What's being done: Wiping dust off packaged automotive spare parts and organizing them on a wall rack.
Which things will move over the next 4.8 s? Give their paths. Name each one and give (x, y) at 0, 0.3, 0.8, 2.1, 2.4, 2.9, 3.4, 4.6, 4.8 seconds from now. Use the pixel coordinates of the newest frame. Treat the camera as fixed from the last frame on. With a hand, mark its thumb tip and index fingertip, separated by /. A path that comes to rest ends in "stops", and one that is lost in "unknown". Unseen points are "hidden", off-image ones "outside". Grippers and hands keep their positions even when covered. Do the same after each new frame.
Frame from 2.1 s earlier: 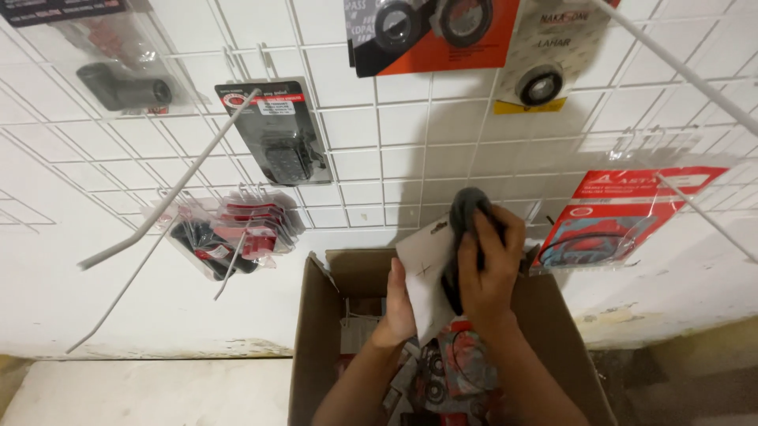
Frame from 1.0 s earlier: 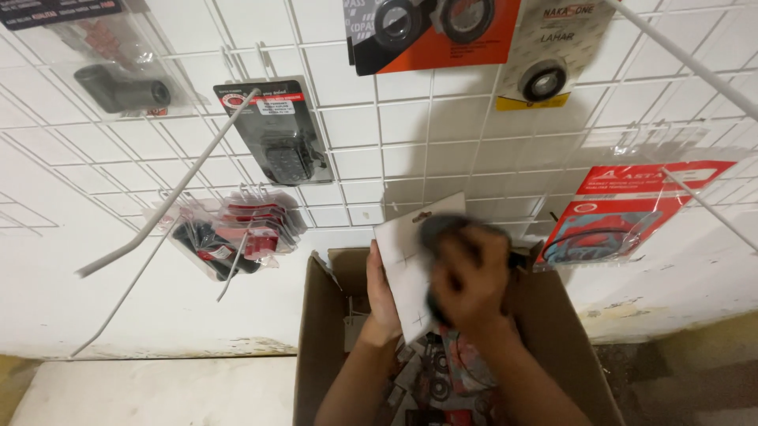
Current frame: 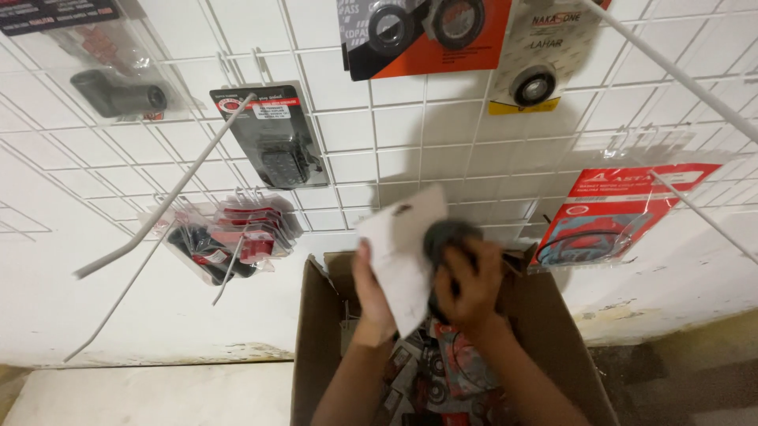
blister card of black oil seals: (407, 258) (418, 271) (375, 240) (425, 263) (436, 238) (427, 241) (436, 261) (439, 263) (430, 255)
dark gray cloth: (448, 254) (458, 233) (415, 293) (453, 248) (430, 267) (457, 258) (524, 239) (458, 259) (430, 308)
left hand: (360, 239)/(392, 223) (378, 235)/(411, 223) (313, 257)/(344, 217) (383, 264)/(424, 238) (407, 278)/(417, 252) (426, 257)/(408, 205) (425, 244)/(423, 231) (412, 252)/(438, 261) (391, 252)/(430, 242)
right hand: (440, 262)/(444, 246) (450, 239)/(453, 221) (408, 319)/(408, 308) (445, 266)/(449, 244) (422, 286)/(421, 265) (437, 280)/(454, 240) (514, 245)/(544, 219) (450, 255)/(459, 239) (426, 306)/(423, 280)

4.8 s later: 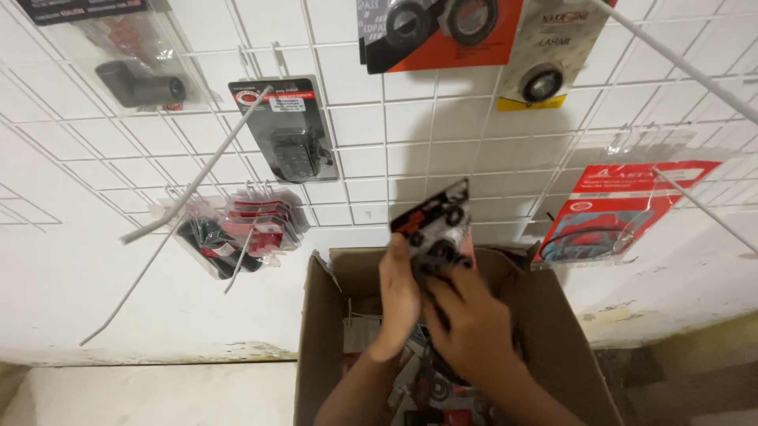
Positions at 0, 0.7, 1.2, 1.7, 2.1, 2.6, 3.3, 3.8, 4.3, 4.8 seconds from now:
blister card of black oil seals: (437, 243) (433, 237) (429, 241) (442, 246) (451, 247) (445, 238) (474, 259) (442, 246) (423, 232) (439, 244)
dark gray cloth: (436, 296) (439, 294) (444, 305) (471, 306) (509, 280) (491, 269) (502, 286) (503, 289) (478, 320) (483, 309)
left hand: (398, 239)/(437, 231) (397, 217)/(410, 204) (374, 225)/(396, 193) (399, 219)/(404, 197) (400, 222)/(406, 207) (394, 212)/(403, 202) (440, 235)/(471, 232) (394, 215)/(427, 208) (360, 230)/(392, 208) (386, 239)/(417, 214)
right hand: (432, 294)/(430, 268) (427, 279)/(423, 268) (430, 292)/(426, 281) (456, 294)/(453, 281) (496, 271)/(484, 271) (490, 266)/(478, 262) (493, 254)/(482, 242) (495, 261)/(485, 250) (462, 311)/(465, 287) (466, 291)/(468, 272)

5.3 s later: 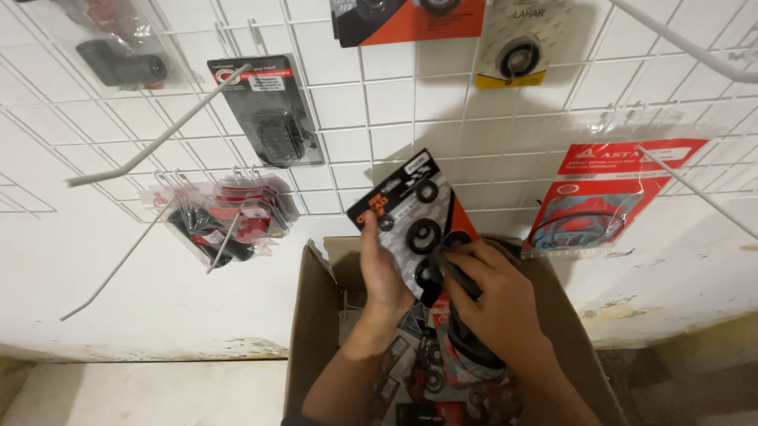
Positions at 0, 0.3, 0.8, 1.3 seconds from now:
blister card of black oil seals: (417, 230) (398, 219) (418, 226) (410, 222)
dark gray cloth: (462, 293) (451, 307) (463, 299) (471, 296)
left hand: (368, 218)/(407, 202) (340, 222)/(373, 200) (361, 218)/(394, 199) (356, 208)/(392, 195)
right hand: (448, 278)/(446, 260) (441, 306)/(441, 281) (453, 291)/(454, 273) (454, 284)/(456, 270)

